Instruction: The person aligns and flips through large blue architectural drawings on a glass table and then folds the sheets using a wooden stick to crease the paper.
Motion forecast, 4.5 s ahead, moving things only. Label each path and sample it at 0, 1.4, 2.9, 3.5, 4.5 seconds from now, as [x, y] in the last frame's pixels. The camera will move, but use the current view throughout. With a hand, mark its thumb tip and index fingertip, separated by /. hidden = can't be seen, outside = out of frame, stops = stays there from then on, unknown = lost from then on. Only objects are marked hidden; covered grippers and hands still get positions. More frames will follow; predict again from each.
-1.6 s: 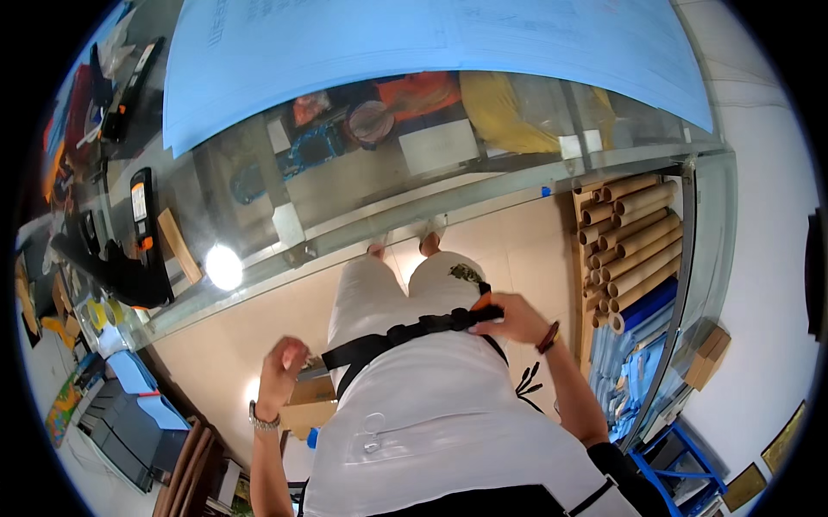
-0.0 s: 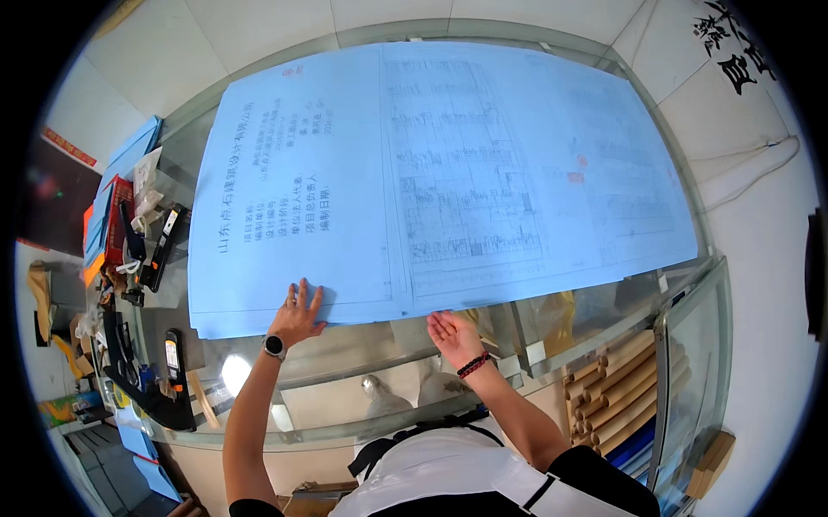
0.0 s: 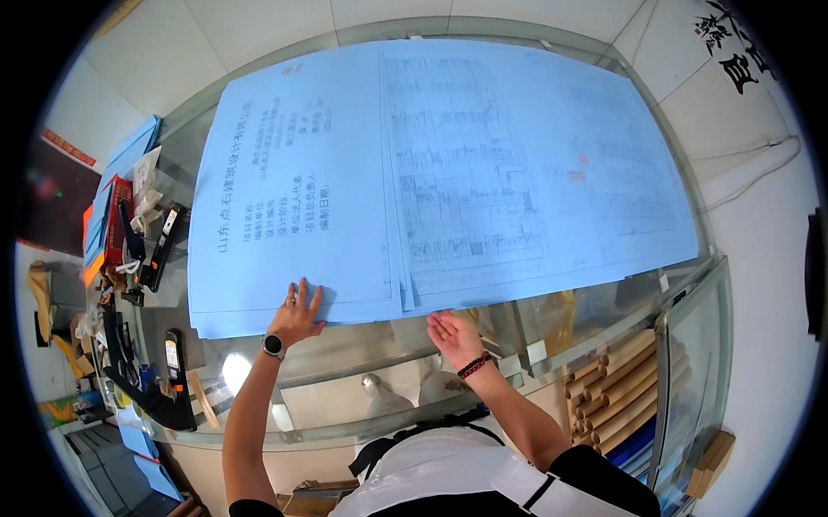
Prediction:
blue title cover sheets with large Chinese text: [295, 184] [297, 270] [365, 335] [351, 347] [282, 474]
left hand: [322, 322]/[317, 289] [293, 415]/[276, 405] [215, 355]/[206, 347] [200, 364]/[202, 368] [124, 439]/[120, 424]
right hand: [446, 316]/[442, 312] [410, 327]/[406, 315] [551, 263]/[548, 254] [534, 262]/[536, 258] [646, 338]/[648, 321]

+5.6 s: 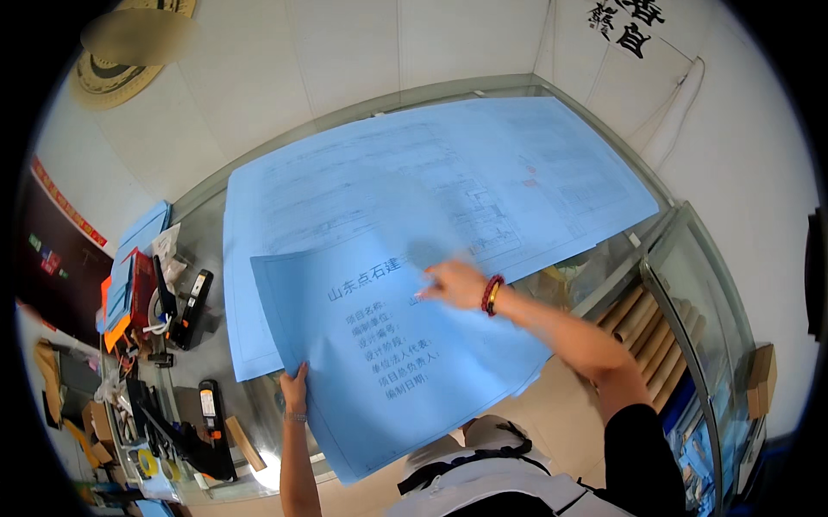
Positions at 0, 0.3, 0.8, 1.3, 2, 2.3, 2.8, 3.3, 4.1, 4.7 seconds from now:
blue title cover sheets with large Chinese text: [395, 349] [384, 336] [492, 283] [682, 277] [689, 273] stops
large blue architectural drawing sheet: [382, 200] [382, 200] [382, 200] [382, 200] [382, 200] [422, 213] [414, 224] [425, 220] [411, 216] [391, 203]
left hand: [305, 364]/[307, 367] [309, 368]/[310, 369] [401, 286]/[399, 295] [481, 295]/[476, 257] [453, 302]/[448, 273] [456, 300]/[450, 273] [454, 291]/[445, 271] [457, 304]/[444, 272] [458, 298]/[445, 275] [394, 288]/[389, 270]
right hand: [428, 303]/[423, 282] [467, 326]/[490, 299] [557, 321]/[557, 313] [694, 325]/[695, 325] [592, 250]/[604, 238] [562, 243]/[584, 236] [587, 223]/[584, 227] [571, 250]/[570, 251] [566, 241]/[589, 235] [547, 178]/[540, 179]

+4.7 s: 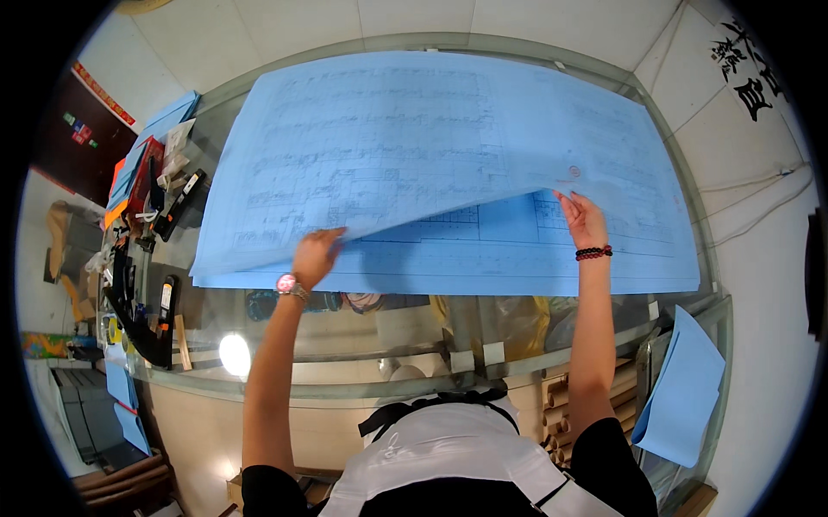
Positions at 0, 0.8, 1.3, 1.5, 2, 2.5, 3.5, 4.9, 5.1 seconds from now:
large blue architectural drawing sheet: [408, 149] [417, 214] [395, 215] [401, 210] [396, 210] [413, 223] [374, 254] [361, 255] [355, 258]
left hand: [341, 251]/[344, 230] [249, 310]/[250, 308] [286, 331]/[281, 329] [300, 334]/[295, 332] [269, 344]/[269, 342] [271, 344]/[271, 342] [283, 330]/[276, 325] [274, 326]/[269, 319] [275, 326]/[270, 319]
right hand: [576, 195]/[568, 191] [625, 323]/[623, 320] [636, 255]/[643, 246] [558, 231]/[558, 210] [665, 256]/[659, 255] [638, 265]/[645, 256] [351, 355]/[327, 343] unknown

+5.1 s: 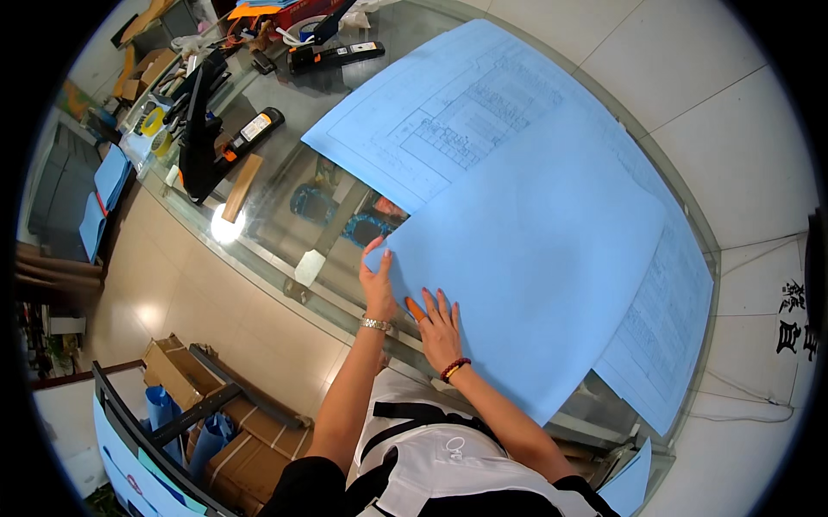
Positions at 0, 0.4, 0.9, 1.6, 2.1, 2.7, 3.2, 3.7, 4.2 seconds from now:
large blue architectural drawing sheet: [530, 256] [528, 256] [528, 259] [526, 260] [529, 253] [525, 263] [484, 228] [477, 225] [477, 223]
left hand: [389, 251]/[381, 239] [390, 252]/[381, 240] [388, 252]/[380, 240] [390, 253]/[380, 242] [385, 251]/[381, 241] [370, 243]/[366, 232] [305, 240]/[303, 230] [310, 239]/[303, 227] [362, 252]/[332, 232]
right hand: [424, 324]/[411, 301] [424, 322]/[414, 299] [417, 324]/[410, 303] [415, 321]/[415, 299] [470, 325]/[480, 299] [547, 380]/[563, 370] [510, 345]/[528, 318] [510, 355]/[517, 328] [510, 355]/[517, 329]

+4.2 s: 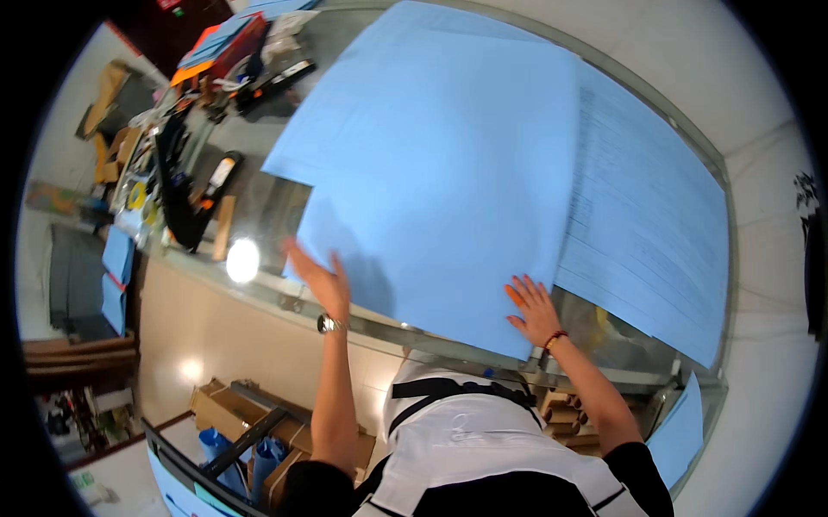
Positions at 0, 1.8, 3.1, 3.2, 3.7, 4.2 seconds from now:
large blue architectural drawing sheet: [440, 194] [487, 168] [497, 215] [492, 210] [494, 202] [495, 200]
left hand: [333, 252]/[299, 242] [457, 303]/[455, 270] [484, 262]/[480, 266] [532, 247]/[539, 246] [514, 299]/[517, 256] [512, 304]/[516, 253]
right hand: [511, 316]/[510, 287] [525, 247]/[537, 217] [527, 355]/[535, 352] [529, 342]/[536, 344] [537, 330]/[539, 337] [542, 329]/[547, 331]

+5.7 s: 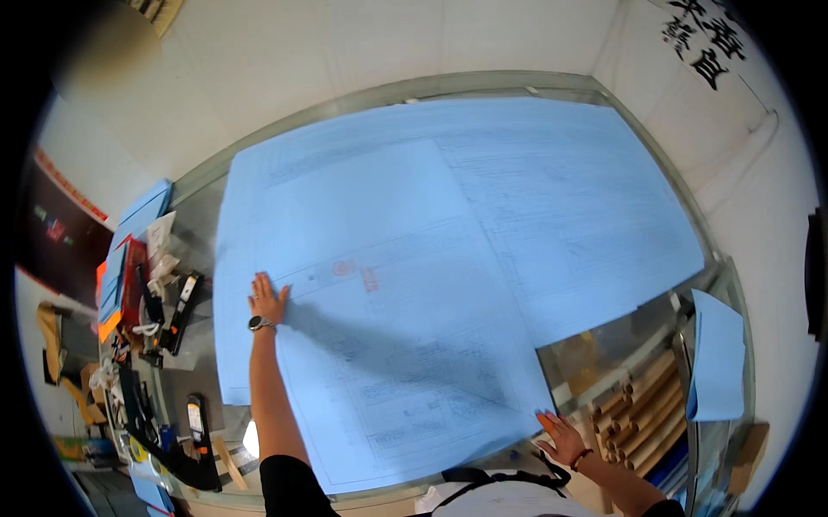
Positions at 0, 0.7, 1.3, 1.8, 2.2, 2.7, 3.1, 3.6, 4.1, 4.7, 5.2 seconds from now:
blue title cover sheets with large Chinese text: [717, 358] [717, 358] [714, 362] [718, 347] [692, 303] [528, 272] [421, 285] [450, 369] [447, 360] [363, 380] [347, 403]
large blue architectural drawing sheet: [388, 317] [413, 329] [413, 329] [413, 329] [407, 341] [392, 372] [374, 396] [321, 472] stops
left hand: [289, 289]/[263, 274] [538, 431]/[542, 400] [552, 424]/[557, 396] [535, 400]/[518, 373] [514, 398]/[508, 377] [406, 481]/[416, 462] [413, 464]/[410, 447] [436, 466]/[430, 449] [405, 461]/[399, 449] [408, 478]/[406, 464] [480, 459]/[473, 461]
right hand: [540, 443]/[542, 416] [543, 427]/[540, 408] [710, 414]/[695, 413] [701, 372]/[698, 368] [674, 324]/[673, 322] [594, 336]/[588, 330] [500, 293]/[472, 281] [586, 378]/[561, 354] [568, 368]/[561, 356] [485, 405]/[478, 393] outside/[434, 493]

